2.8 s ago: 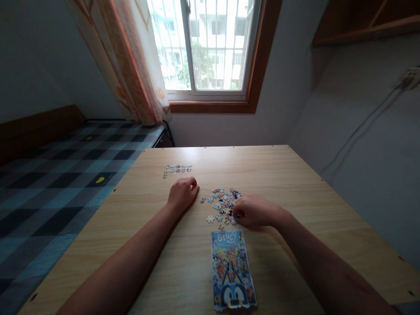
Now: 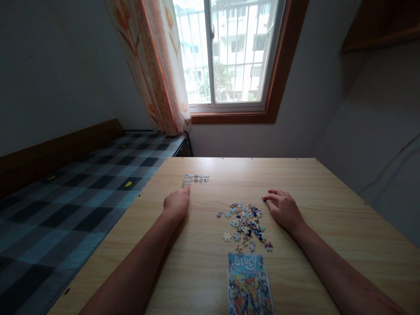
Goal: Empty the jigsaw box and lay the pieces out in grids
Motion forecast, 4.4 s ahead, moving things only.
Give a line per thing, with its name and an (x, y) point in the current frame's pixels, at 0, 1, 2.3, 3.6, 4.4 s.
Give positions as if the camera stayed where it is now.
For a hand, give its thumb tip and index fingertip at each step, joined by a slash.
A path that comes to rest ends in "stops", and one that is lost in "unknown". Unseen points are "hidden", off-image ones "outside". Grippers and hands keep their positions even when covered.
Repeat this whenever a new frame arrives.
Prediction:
purple and blue jigsaw piece: (263, 199) (243, 193) (193, 186) stops
left hand: (183, 193)/(188, 187) (230, 198)/(237, 191) (187, 195)/(192, 188) (185, 192)/(188, 188) (179, 191)/(182, 187)
right hand: (270, 201)/(263, 200) (260, 195)/(253, 189) (261, 201)/(258, 200) stops

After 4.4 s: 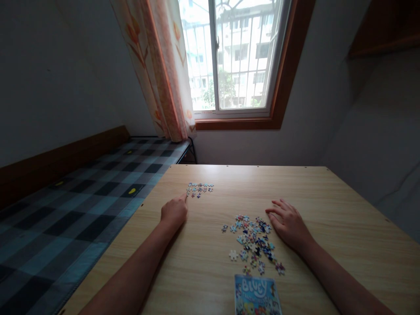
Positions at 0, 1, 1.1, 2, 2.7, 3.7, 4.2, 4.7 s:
pink and purple jigsaw piece: (280, 268) (280, 268) (280, 268) (280, 268) (280, 268) (276, 212) (249, 212) (250, 212)
left hand: (183, 201)/(186, 196) (195, 202)/(199, 198) (195, 202)/(198, 198) (219, 217)/(211, 220) (225, 211)/(214, 218) (221, 211)/(214, 217) (231, 216)/(234, 209) (251, 218)/(249, 215)
right hand: (271, 215)/(266, 213) (271, 215)/(265, 213) (271, 215)/(265, 213) (269, 217)/(265, 204) (279, 244)/(268, 204) (279, 212)/(277, 213) (265, 216)/(257, 203) (270, 210)/(263, 203)

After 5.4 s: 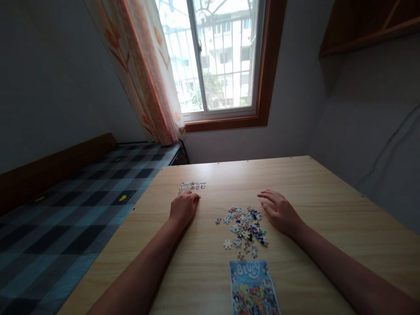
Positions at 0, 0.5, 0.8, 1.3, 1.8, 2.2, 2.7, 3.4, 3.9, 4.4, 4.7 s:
blue patterned jigsaw piece: (219, 220) (219, 220) (219, 220) (219, 220) (219, 220) (219, 216) (203, 193) stops
left hand: (198, 197)/(199, 199) (196, 201)/(197, 195) (197, 200)/(197, 194) (197, 199)/(197, 194) (214, 209)/(211, 210) (216, 218)/(218, 217) (202, 200)/(202, 194) (202, 199)/(202, 195) (202, 198)/(203, 194) (220, 219)/(220, 221) (227, 240)/(221, 236)
right hand: (263, 203)/(257, 197) (262, 207)/(256, 205) stops

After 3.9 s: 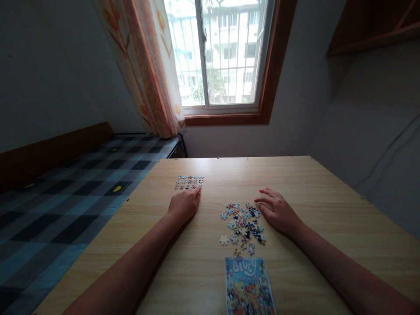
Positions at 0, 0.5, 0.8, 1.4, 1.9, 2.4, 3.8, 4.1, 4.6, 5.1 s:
white-backed jigsaw piece: (224, 240) (224, 240) (225, 240) (223, 226) (232, 238) (232, 238) (179, 197) (176, 194) stops
left hand: (199, 193)/(200, 189) (216, 215)/(216, 217) (223, 237)/(217, 232) (222, 230)/(223, 227) (222, 225)/(223, 224) (229, 243)/(230, 241) (176, 198)/(179, 200) (173, 196)/(176, 197) (172, 195)/(176, 196) (172, 195)/(177, 192)
right hand: (260, 204)/(254, 202) (261, 204)/(255, 201) (261, 204)/(255, 202) (259, 212)/(251, 210) (244, 251)/(231, 245) (267, 201)/(258, 201) (266, 201)/(258, 203) (266, 202)/(258, 204) stops

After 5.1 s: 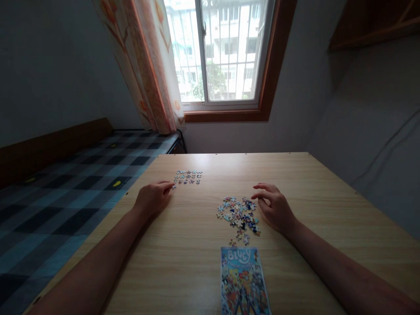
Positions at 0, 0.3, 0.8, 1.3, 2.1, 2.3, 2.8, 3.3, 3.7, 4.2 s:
pale blue and pink jigsaw piece: (246, 239) (246, 239) (246, 239) (246, 239) (246, 239) (246, 239) (246, 239) (244, 242) (230, 245) (203, 223)
orange patterned jigsaw piece: (233, 242) (233, 242) (233, 242) (233, 242) (234, 246) (232, 232) (239, 228) hidden hidden hidden
left hand: (170, 189)/(175, 186) (183, 198)/(185, 197) (198, 196)/(198, 197) (230, 247)/(212, 238) (234, 259)/(234, 248) (230, 245)/(233, 238) (234, 245)/(241, 231) (236, 255)/(244, 242) (228, 247)/(225, 250) (199, 223)/(202, 227)
right hand: (260, 198)/(252, 200) (247, 214)/(244, 214) (245, 216)/(240, 217) (244, 236)/(249, 226) (248, 229)/(252, 216) (247, 234)/(250, 217) (258, 206)/(255, 205) (261, 202)/(255, 204) (261, 229)/(262, 230) (263, 231)/(263, 230)

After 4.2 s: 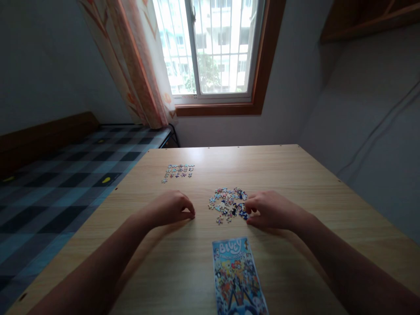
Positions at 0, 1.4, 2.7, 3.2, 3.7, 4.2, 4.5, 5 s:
pale blue and pink jigsaw piece: (194, 215) (170, 183) stops
dark blue and white jigsaw piece: (246, 216) (259, 185) (240, 180) (230, 181) (224, 182) (176, 182) stops
left hand: (190, 215)/(193, 219) (172, 192)/(169, 184) (192, 192)/(193, 186) (206, 192)/(211, 187) (224, 185)/(220, 187) (180, 191)/(174, 187) (180, 191)/(175, 185) (179, 190)/(175, 183)
right hand: (252, 220)/(253, 218) (261, 185)/(257, 184) (247, 188)/(243, 180) (251, 180)/(247, 177) (251, 182)/(248, 178) (250, 188)/(247, 182) stops

